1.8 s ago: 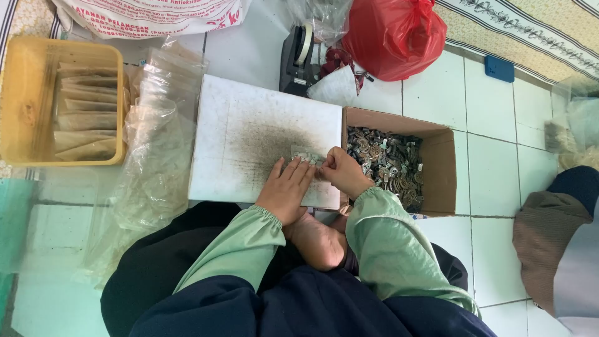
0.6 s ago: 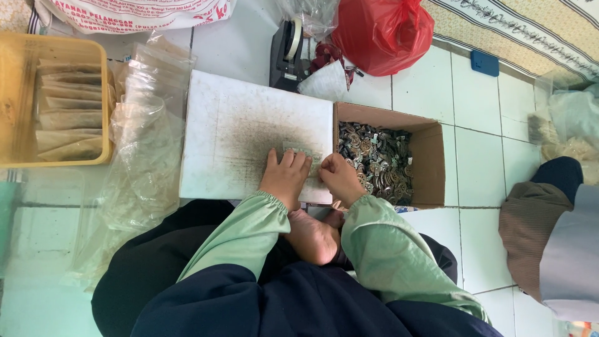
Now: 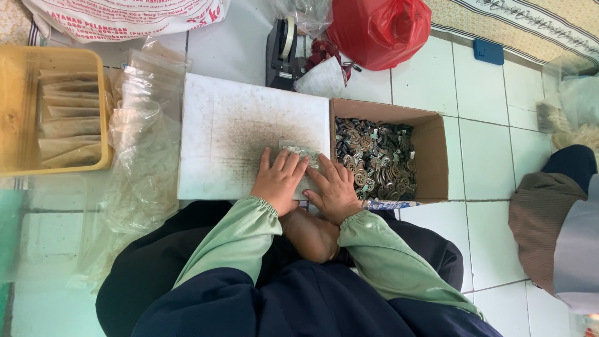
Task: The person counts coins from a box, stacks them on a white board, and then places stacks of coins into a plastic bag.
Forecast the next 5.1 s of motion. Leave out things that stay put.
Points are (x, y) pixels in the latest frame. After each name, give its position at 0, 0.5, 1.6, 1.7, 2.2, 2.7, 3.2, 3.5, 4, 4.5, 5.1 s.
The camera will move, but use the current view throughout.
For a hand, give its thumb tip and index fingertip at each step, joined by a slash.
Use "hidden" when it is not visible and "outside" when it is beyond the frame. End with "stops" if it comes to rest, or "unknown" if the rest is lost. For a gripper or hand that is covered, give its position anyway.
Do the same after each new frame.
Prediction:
small clear plastic packet of coins: (299, 154) (297, 152) (301, 157) (300, 155) (293, 164) (102, 121) (30, 69) (33, 59) (29, 60) (40, 64) (55, 72)
left hand: (295, 203)/(307, 159) (294, 200)/(305, 167) (296, 167)/(294, 165) (300, 168)/(296, 164) (276, 159)/(282, 159) (89, 126)/(72, 109) (31, 97)/(9, 84) (100, 113)/(82, 100) (99, 108)/(95, 102) (104, 109)/(88, 93) (112, 122)/(96, 105)
right hand: (304, 192)/(307, 167) (298, 191)/(307, 154) (302, 176)/(306, 164) (305, 174)/(307, 166) (296, 167)/(292, 160) (137, 124)/(125, 117) (63, 74)/(51, 67) (55, 56)/(58, 59) (50, 63)/(58, 63) (58, 79)/(52, 80) (77, 97)/(63, 97)

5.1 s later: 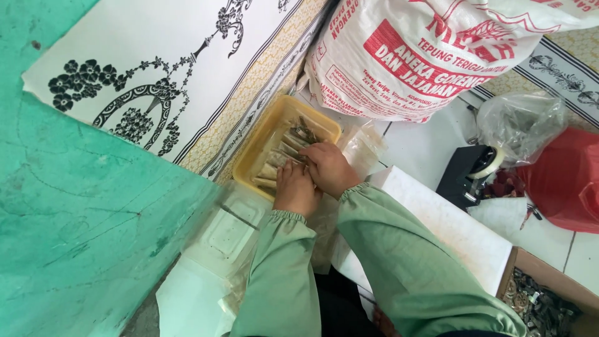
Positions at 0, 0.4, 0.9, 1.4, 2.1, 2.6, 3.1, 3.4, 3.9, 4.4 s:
white wiping cloth: (500, 216) (500, 216) (500, 216) (500, 216) (494, 218) (452, 208) (478, 210) (524, 279) outside outside
left hand: (319, 185)/(311, 165) (372, 262)/(371, 228) outside/(418, 314) outside (512, 261)/(505, 250) (499, 278)/(508, 269) (504, 289)/(508, 280) (543, 300)/(529, 266) outside outside
right hand: (308, 157)/(299, 154) (370, 228)/(360, 217) (421, 322)/(417, 304) outside (526, 242)/(523, 235) (485, 213)/(487, 211) (495, 221)/(488, 216) (549, 327)/(551, 312) outside outside

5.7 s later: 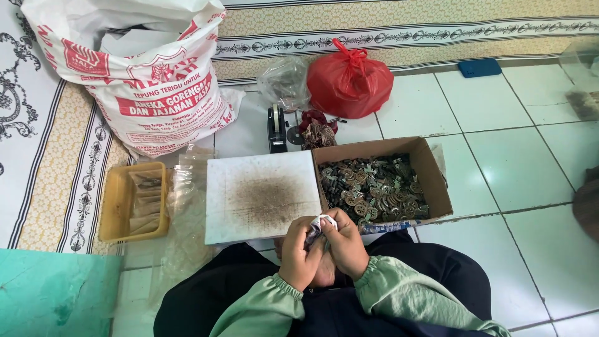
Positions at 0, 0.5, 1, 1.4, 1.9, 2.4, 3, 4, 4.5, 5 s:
white wiping cloth: (320, 228) (313, 224) (314, 157) (315, 140) stops
silver metal coin: hidden hidden hidden hidden hidden hidden hidden (358, 204) (291, 193) (290, 191)
left hand: (321, 233)/(320, 220) (303, 219)/(306, 215) (308, 153)/(306, 146) (306, 139)/(294, 125) (316, 193)/(316, 178) (336, 250)/(345, 229) (350, 251)/(352, 240) (359, 237)/(357, 207) (295, 219)/(287, 195) (297, 216)/(288, 195)
right hand: (321, 221)/(323, 225) (309, 219)/(308, 212) (317, 154)/(318, 153) (324, 139)/(327, 126) (351, 172)/(345, 169) (358, 249)/(357, 235) (361, 245)/(360, 239) (364, 206)/(359, 201) (297, 195)/(295, 188) (295, 192)/(294, 184)

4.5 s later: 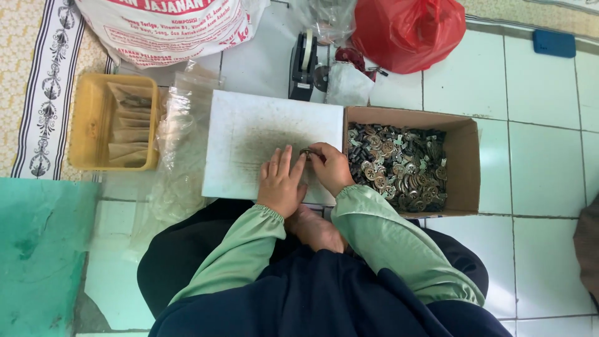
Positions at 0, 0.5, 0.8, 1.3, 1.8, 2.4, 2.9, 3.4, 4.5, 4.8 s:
silver metal coin: hidden hidden hidden (367, 176) (372, 170) (302, 160) (300, 152) stops
silver metal coin: hidden hidden hidden hidden hidden hidden hidden hidden (374, 178) (319, 176)
left hand: (306, 184)/(303, 155) (307, 179)/(301, 152) (319, 187)/(318, 163) (354, 189)/(359, 179) (358, 186)/(367, 173) (299, 183)/(302, 163) (299, 179)/(302, 159) (355, 200)/(361, 185) (356, 196)/(373, 178) (310, 200)/(319, 175)
right hand: (313, 155)/(311, 146) (308, 149)/(309, 139) (325, 164)/(321, 158) (368, 184)/(367, 174) (375, 175)/(372, 171) (310, 160)/(308, 155) (307, 155)/(308, 148) (371, 181)/(367, 173) (376, 183)/(375, 177) (325, 177)/(323, 172)

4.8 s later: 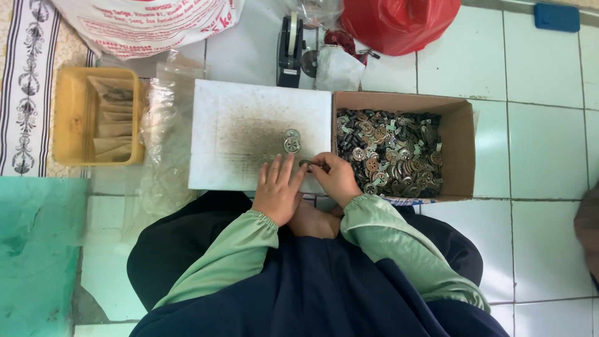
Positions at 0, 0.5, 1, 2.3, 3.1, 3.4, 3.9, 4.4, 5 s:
silver metal coin: (306, 165) (291, 150) hidden (290, 150) stops
silver metal coin: hidden hidden hidden (362, 150) (318, 162) (290, 158) stops
left hand: (298, 190)/(306, 164) (291, 180)/(289, 154) (312, 183)/(315, 160) (343, 169)/(344, 160) (313, 187)/(320, 165) (289, 184)/(290, 160) (291, 184)/(292, 159) (358, 169)/(364, 159) (350, 161)/(358, 150)
right hand: (313, 166)/(312, 160) (295, 153)/(297, 146) (325, 158)/(324, 151) (357, 156)/(363, 146) (327, 166)/(327, 161) (298, 159)/(298, 154) (297, 159)/(297, 154) (372, 151)/(373, 147) (367, 151)/(368, 147)

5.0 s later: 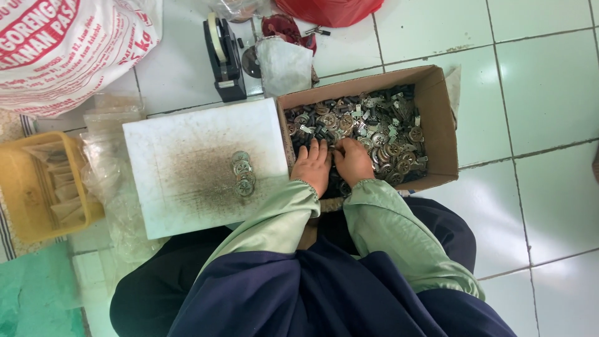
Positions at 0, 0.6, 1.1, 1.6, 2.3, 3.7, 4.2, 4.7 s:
silver metal coin: (335, 150) (271, 194) (246, 197) stops
copper-colored metal coin: hidden hidden hidden hidden (347, 155) (259, 156) stops
left hand: (320, 169)/(327, 153) (267, 221)/(270, 199) (254, 219)/(253, 197) (277, 215)/(276, 199) (330, 180)/(336, 163) (260, 181)/(259, 161) (303, 185)/(306, 165) (319, 177)/(329, 158)
right hand: (338, 151)/(339, 146) (282, 194)/(282, 187) (258, 192)/(260, 181) (283, 189)/(279, 180) (349, 159)/(347, 149) (271, 153)/(270, 145) (314, 155)/(312, 146) (337, 152)/(342, 142)

